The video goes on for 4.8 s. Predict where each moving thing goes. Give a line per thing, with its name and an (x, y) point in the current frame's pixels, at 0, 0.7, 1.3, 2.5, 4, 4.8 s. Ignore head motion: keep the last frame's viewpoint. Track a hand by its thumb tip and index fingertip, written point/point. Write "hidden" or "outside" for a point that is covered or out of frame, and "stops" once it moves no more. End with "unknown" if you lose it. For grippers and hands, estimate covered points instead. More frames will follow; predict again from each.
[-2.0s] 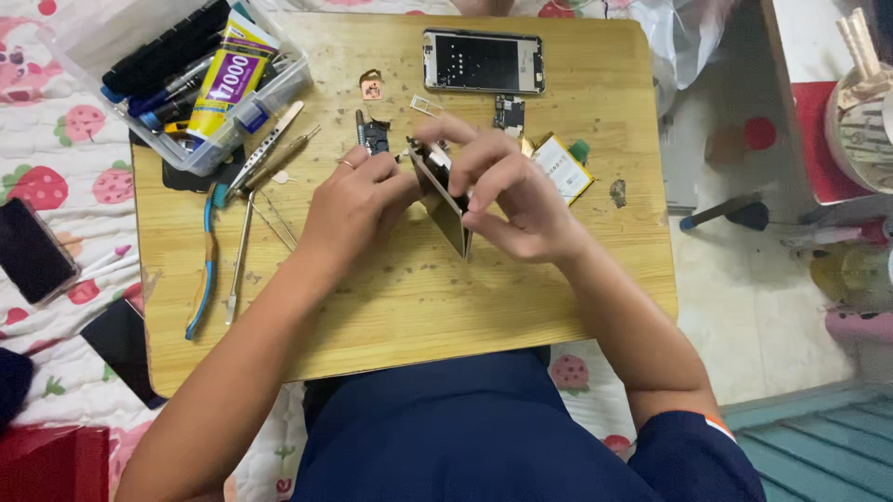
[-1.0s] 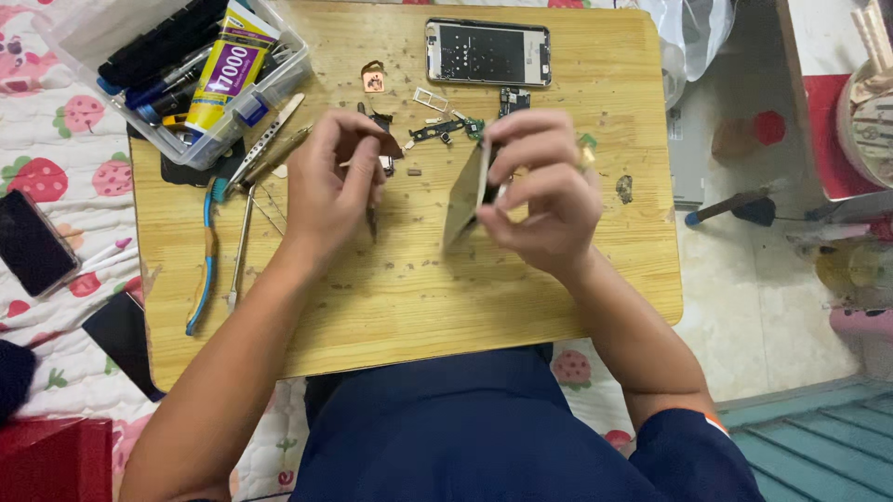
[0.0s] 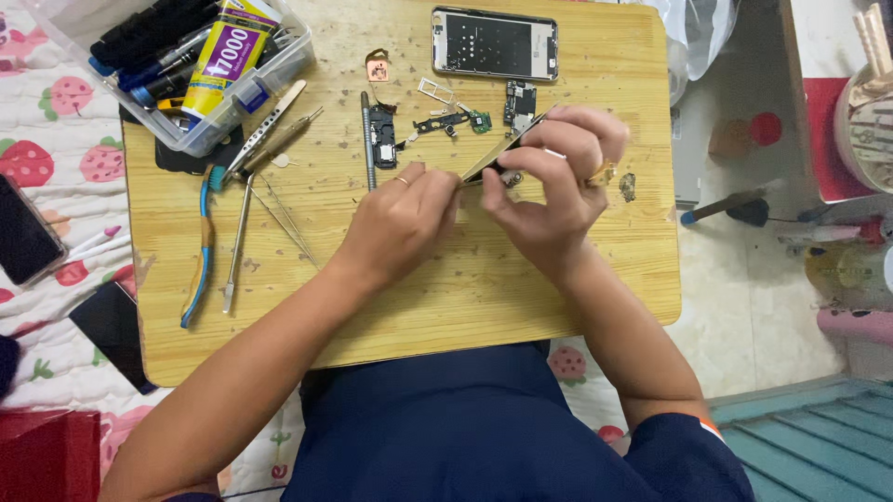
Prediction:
white-bezel phone screen panel: (495, 153) (493, 146) (496, 139) (496, 146) (443, 160) (369, 102)
gold-rimmed phone midframe: (513, 144) (505, 139) (510, 131) (532, 131) (501, 154) (566, 130)
left hand: (453, 196)/(449, 199) (427, 200)/(436, 205) (425, 197)/(435, 211) (385, 151)/(389, 125) (466, 224)/(460, 128) (311, 66)/(408, 54)
right hand: (485, 166)/(506, 163) (486, 154)/(494, 159) (502, 153)/(489, 156) (507, 172)/(495, 186) (493, 213)/(544, 114) (625, 79)/(585, 29)

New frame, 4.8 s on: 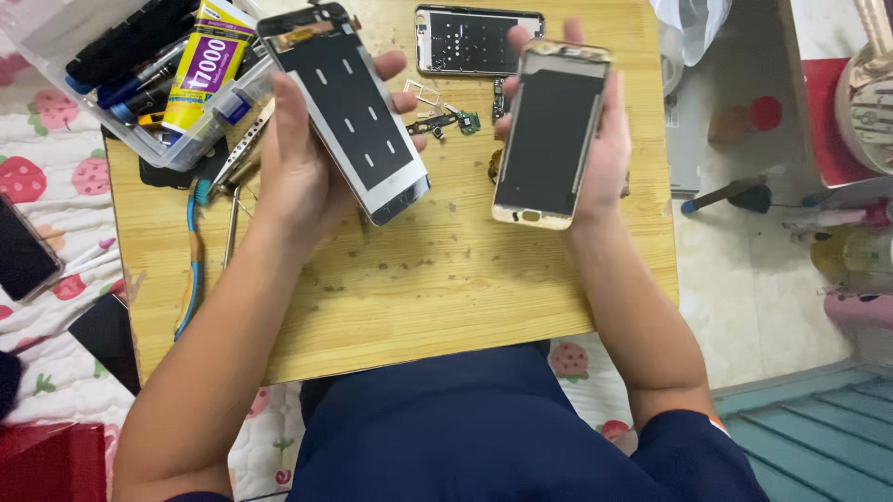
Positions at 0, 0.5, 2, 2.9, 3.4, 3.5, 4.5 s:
white-bezel phone screen panel: (345, 114) (382, 131) (504, 145) (460, 170) (441, 188) (439, 188) (467, 156)
gold-rimmed phone midframe: (550, 135) (484, 162) (478, 249) stops
grey metal craft knife: hidden hidden (358, 180) (339, 149) (325, 125) (325, 125) (361, 150)
left hand: (278, 84)/(385, 61) (390, 117)/(399, 95) (364, 126)/(348, 128) (327, 143)/(308, 125) (416, 151)/(415, 127) (410, 142)/(413, 129) (348, 181)/(330, 192)
right hand: (612, 77)/(569, 25) (539, 92)/(481, 69) (546, 95)/(528, 123) (496, 125)/(495, 142) (469, 145)/(455, 152) (467, 152)/(456, 145) (505, 121)/(502, 124)

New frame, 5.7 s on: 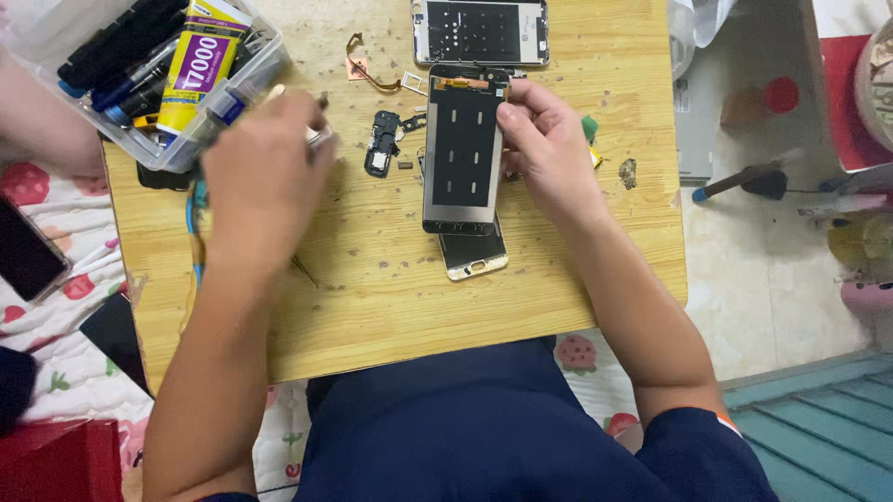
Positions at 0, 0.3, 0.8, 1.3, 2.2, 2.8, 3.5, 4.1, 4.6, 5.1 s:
white-bezel phone screen panel: (465, 151) (465, 150) (451, 158) (445, 150) (448, 154) (455, 137) (459, 110) (481, 135) stops
grey metal craft knife: (320, 106) (306, 113) (271, 144) stops
left hand: (333, 143)/(311, 135) (300, 141)/(283, 138) (432, 167)/(425, 138) (412, 140)/(427, 149) (442, 185)/(429, 124) (423, 152)/(440, 142) (438, 171)/(435, 150) (452, 173)/(447, 167) (407, 153)/(404, 162) (395, 138)/(406, 148)
right hand: (501, 111)/(491, 113) (502, 112)/(493, 110) (485, 126)/(486, 115) (468, 147)/(462, 138) (457, 174)/(453, 124) (494, 119)/(482, 128) (476, 168)/(473, 83) (529, 100)/(436, 111) (523, 103)/(432, 114) (520, 105)/(434, 118)

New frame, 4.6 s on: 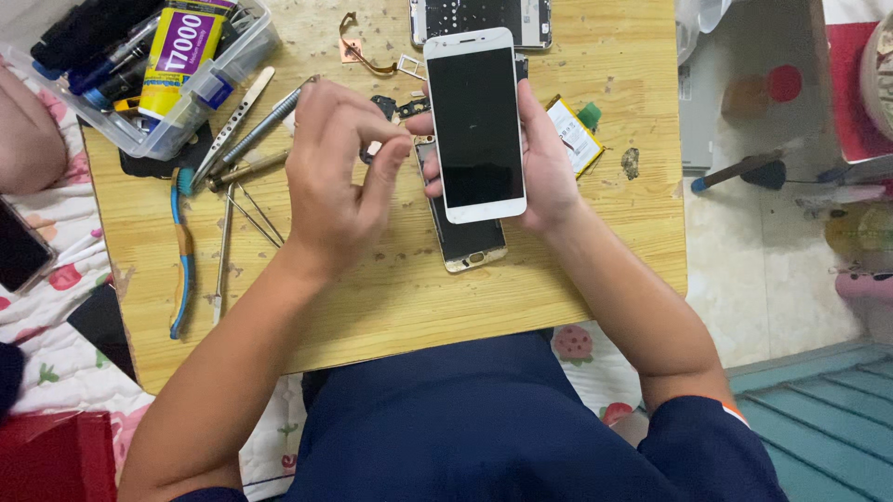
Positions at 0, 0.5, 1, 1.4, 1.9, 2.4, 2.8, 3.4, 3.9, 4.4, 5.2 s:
white-bezel phone screen panel: (476, 125) (476, 127) (415, 131) (302, 89) (421, 188) (440, 256) stops
gold-rimmed phone midframe: (472, 241) (472, 241) (472, 241) (442, 193) (517, 139) (470, 146) (450, 148) (432, 145) (432, 146) (487, 146) (458, 153)
left hand: (399, 139)/(397, 149) (387, 124)/(399, 134) (415, 149)/(420, 129) (280, 69)/(283, 75) (417, 183)/(417, 167) (418, 162)/(419, 191) (432, 169)/(416, 142) (403, 135)/(405, 145) (415, 160)/(400, 134) (478, 232)/(474, 161) (433, 151)/(397, 104)
right hand: (522, 86)/(427, 98) (519, 88)/(428, 103) (460, 141)/(456, 78) (415, 222)/(470, 127) (515, 161)/(508, 57) (493, 119)/(490, 78) (476, 132)/(480, 75) (458, 141)/(446, 112) (460, 137)/(446, 119) (478, 127)/(450, 79) (522, 122)/(407, 130)

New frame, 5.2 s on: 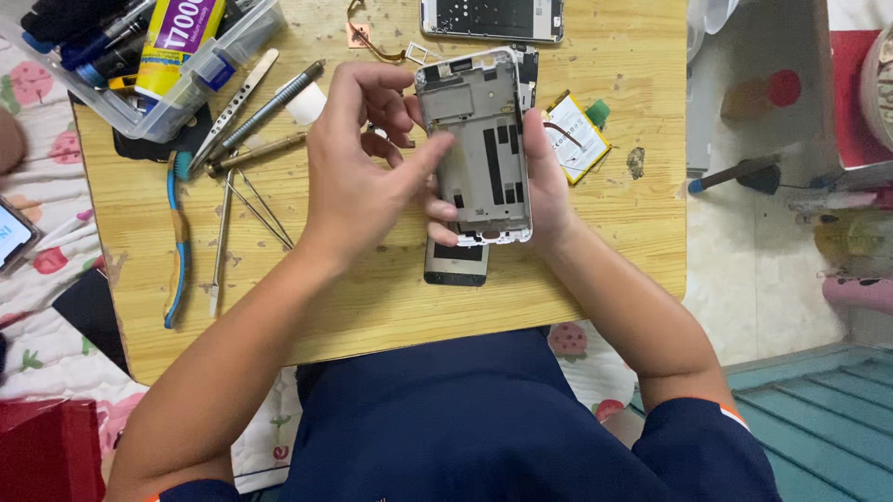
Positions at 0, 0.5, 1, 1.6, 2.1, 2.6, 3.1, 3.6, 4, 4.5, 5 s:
white-bezel phone screen panel: (455, 261) (455, 261) (455, 261) (455, 261) (451, 222) (435, 221) (414, 184) (351, 119) (352, 103) (368, 98) (475, 150)
gold-rimmed phone midframe: (474, 146) (474, 142) (518, 116) (647, 90) (552, 207) (566, 214) (569, 160) (525, 97) (519, 111) (511, 125) (545, 122)
left hand: (445, 143)/(411, 92) (419, 119)/(412, 92) (399, 120)/(395, 80) (456, 201)/(431, 148) (448, 209)/(437, 177) (442, 197)/(416, 143) (423, 150)/(418, 160) (327, 67)/(430, 84) (308, 87)/(403, 69) (365, 111)/(365, 37) (465, 202)/(456, 132)
right hand: (537, 117)/(417, 121) (520, 100)/(421, 125) (538, 132)/(506, 49) (680, 113)/(596, 62) (542, 186)/(534, 150) (584, 196)/(548, 189) (609, 152)/(536, 120) (592, 68)/(459, 97) (582, 107)/(469, 70) (559, 147)/(502, 42) (519, 192)/(509, 68)

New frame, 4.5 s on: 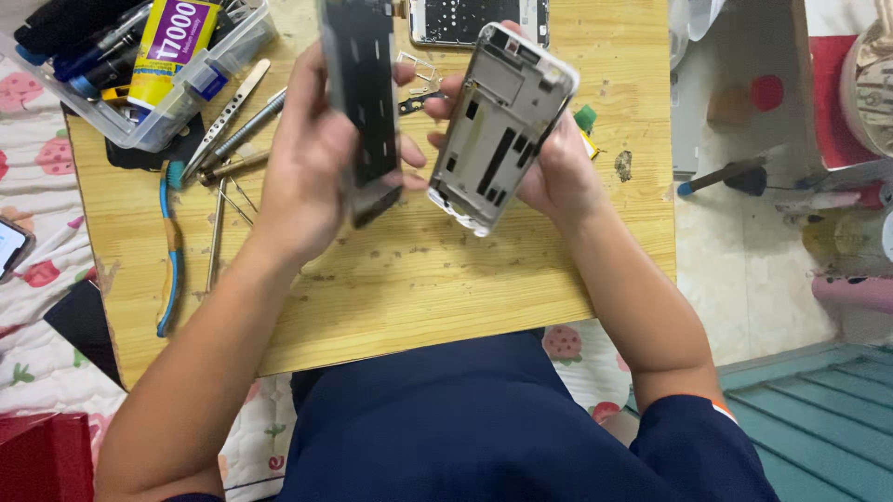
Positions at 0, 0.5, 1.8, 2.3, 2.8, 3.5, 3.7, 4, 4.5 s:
white-bezel phone screen panel: (363, 100) (450, 149) (412, 108) (414, 106) (412, 104) (438, 128) (436, 127) (438, 126) (461, 151)
gold-rimmed phone midframe: (501, 130) (534, 126) (504, 152) (512, 138) (539, 138) (532, 132) (512, 164) (507, 166) (535, 146)
left hand: (359, 117)/(359, 47) (458, 205)/(448, 137) (420, 190)/(390, 94) (422, 190)/(395, 95) (418, 184)/(392, 90) (445, 198)/(421, 112) (443, 198)/(419, 115) (441, 206)/(418, 118) (462, 204)/(444, 141)
right hand: (548, 150)/(491, 50) (511, 195)/(498, 75) (550, 178)/(496, 67) (563, 156)/(458, 96) (555, 74)/(487, 65) (567, 179)/(495, 79) (562, 195)/(472, 75) (543, 216)/(469, 87) (506, 226)/(495, 111)

